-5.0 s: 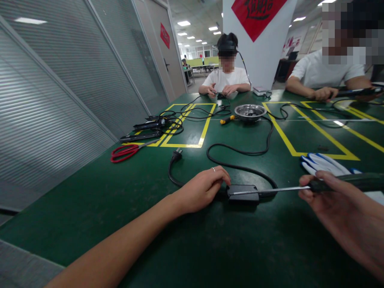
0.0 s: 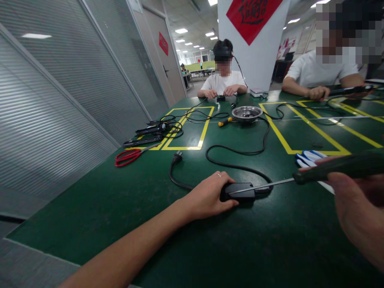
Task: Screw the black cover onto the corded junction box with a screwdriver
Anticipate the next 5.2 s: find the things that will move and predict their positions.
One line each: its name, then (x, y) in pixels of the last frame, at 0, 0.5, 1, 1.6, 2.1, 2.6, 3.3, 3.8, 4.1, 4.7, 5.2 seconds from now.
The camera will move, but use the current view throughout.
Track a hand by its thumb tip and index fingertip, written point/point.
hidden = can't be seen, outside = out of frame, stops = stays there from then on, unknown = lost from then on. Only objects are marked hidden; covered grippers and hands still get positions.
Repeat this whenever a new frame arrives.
screwdriver with dark green handle: (303, 178) (321, 193) (308, 184) (300, 184) (318, 182) stops
black junction box cover: (239, 190) (218, 168) (197, 158) (195, 156) (248, 201) (273, 182) (278, 166) (261, 156) (268, 160) stops
black junction box base shell: (240, 198) (219, 173) (199, 163) (199, 163) (199, 166) (199, 166) (199, 166) (199, 166) (198, 165) (245, 192) (249, 200)
black power cord with circuit board: (239, 194) (218, 170) (198, 160) (197, 160) (197, 164) (197, 162) (191, 154) (190, 152) (189, 150) (199, 155) (246, 195)
left hand: (237, 205)/(237, 187) (221, 177)/(215, 166) (202, 163)/(193, 161) (201, 157)/(196, 155) (258, 221)/(248, 191) (203, 167)/(194, 161) (199, 155)/(192, 153) (196, 153)/(190, 151) (193, 151)/(189, 151) (204, 156)/(197, 154) (246, 205)/(244, 191)
right hand: (323, 176)/outside (311, 164)/(304, 158) (290, 172)/(294, 157) (287, 179)/(285, 161) (263, 208)/(253, 181) (286, 168)/(267, 170) (280, 154)/(269, 159) (257, 160)/(259, 146) (213, 178)/(198, 164) (252, 200)/(240, 182) (266, 197)/(253, 185)

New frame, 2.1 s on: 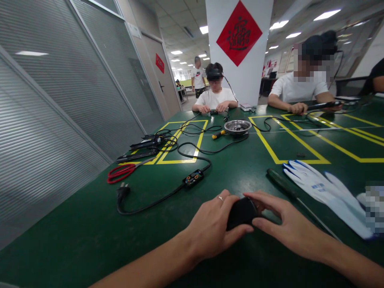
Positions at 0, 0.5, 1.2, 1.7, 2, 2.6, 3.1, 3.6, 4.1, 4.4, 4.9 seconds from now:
black junction box cover: (241, 212) (263, 192) (268, 177) (252, 167) (259, 172) (259, 172) (259, 172) (259, 172) (258, 171) (261, 178) (264, 179)
black junction box base shell: (194, 182) (194, 182) (194, 182) (194, 182) (194, 179) (239, 203) (242, 211) (242, 213) (239, 215) stops
black power cord with circuit board: (193, 178) (193, 176) (187, 168) (186, 166) (186, 165) (195, 169) (240, 206) (239, 209) stops
left hand: (251, 231)/(241, 203) (199, 180)/(190, 175) (195, 169)/(188, 167) (192, 167)/(186, 166) (189, 165)/(185, 165) (199, 171)/(193, 168) (240, 216)/(238, 203) (235, 223)/(241, 204) (235, 224)/(251, 207) (240, 226)/(250, 207) (237, 214)/(243, 202)
right hand: (255, 218)/(245, 193) (274, 179)/(258, 181) (269, 166)/(260, 170) (249, 171)/(250, 158) (209, 191)/(194, 178) (246, 211)/(234, 194) (258, 207)/(246, 196) (261, 208)/(244, 197) (264, 187)/(257, 175) (265, 186)/(264, 179) (264, 186)/(265, 172)

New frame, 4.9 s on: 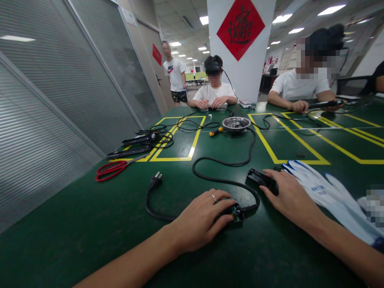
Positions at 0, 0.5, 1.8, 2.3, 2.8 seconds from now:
screwdriver with dark green handle: (298, 198) (298, 198) (298, 198) (302, 200) (323, 170)
black junction box cover: (262, 180) (236, 205) (230, 202) stops
black junction box base shell: (234, 220) hidden (232, 211) stops
black power cord with circuit board: (232, 214) (233, 216) (231, 206) stops
left hand: (232, 218)/(240, 205) (241, 222)/(236, 191) (235, 216)/(241, 194) (237, 215)/(241, 188) (233, 218)/(243, 197)
right hand: (262, 187)/(263, 172) (247, 223)/(243, 196) (272, 188)/(267, 177) (283, 180)/(289, 177) (319, 155)/(315, 154)

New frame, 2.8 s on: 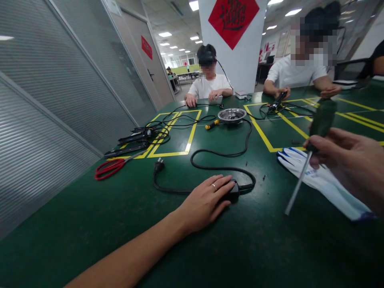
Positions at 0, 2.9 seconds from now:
screwdriver with dark green handle: (310, 152) (301, 166)
left hand: (229, 204)/(238, 185) (218, 201)/(221, 184)
right hand: (309, 139)/(305, 139) (321, 156)/(328, 150)

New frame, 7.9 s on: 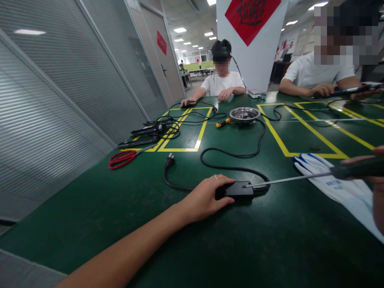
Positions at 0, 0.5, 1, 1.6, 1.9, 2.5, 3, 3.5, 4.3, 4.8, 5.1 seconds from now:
screwdriver with dark green handle: hidden hidden (300, 181) (312, 194) (303, 194) (300, 195) (302, 198) stops
black junction box cover: (238, 189) (237, 189) (237, 189) (209, 169) (203, 165) (197, 163) (196, 163) (197, 163) (197, 164) (198, 163) (201, 166)
black junction box base shell: (239, 197) (238, 197) (238, 197) (212, 175) (205, 170) (199, 168) (199, 168) (199, 168) (199, 170) (199, 168) (201, 171)
black power cord with circuit board: (239, 193) (237, 193) (237, 193) (210, 171) (204, 168) (197, 165) (197, 166) (198, 166) (197, 166) (198, 165) (201, 168)
left hand: (234, 202)/(239, 182) (234, 203)/(239, 182) (234, 203)/(238, 183) (211, 177)/(209, 163) (206, 173)/(201, 164) (202, 166)/(194, 164) (204, 166)/(199, 161) (204, 166)/(200, 161) (203, 168)/(202, 161) (201, 166)/(202, 162) (203, 170)/(203, 162)

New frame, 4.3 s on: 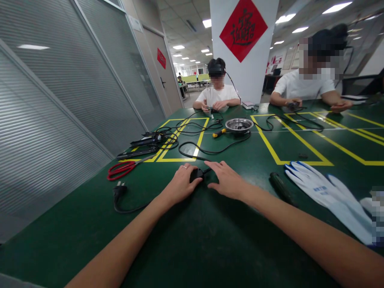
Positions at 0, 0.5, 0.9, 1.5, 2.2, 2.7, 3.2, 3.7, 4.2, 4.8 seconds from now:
screwdriver with dark green handle: (292, 200) (292, 200) (292, 200) (273, 191) (194, 138) (199, 139) (185, 142) (201, 130) (268, 168) (282, 190)
black junction box cover: (196, 174) (197, 172) (199, 175) (197, 177) (198, 177) (198, 178) (198, 177) (197, 177) (197, 174) (217, 192)
black junction box base shell: (197, 179) (198, 178) (200, 181) (199, 181) (198, 181) (198, 182) (199, 181) (198, 182) (197, 179) (190, 185)
black power cord with circuit board: (196, 176) (197, 175) (199, 178) (197, 178) (197, 179) (197, 179) (197, 179) (196, 179) (196, 177) (189, 182)
left hand: (201, 178)/(200, 171) (200, 175)/(200, 172) (201, 180)/(201, 172) (206, 183)/(203, 173) (205, 183)/(202, 174) (205, 183)/(202, 174) (206, 183)/(203, 174) (205, 182)/(202, 174) (207, 180)/(203, 167) (221, 199)/(221, 183)

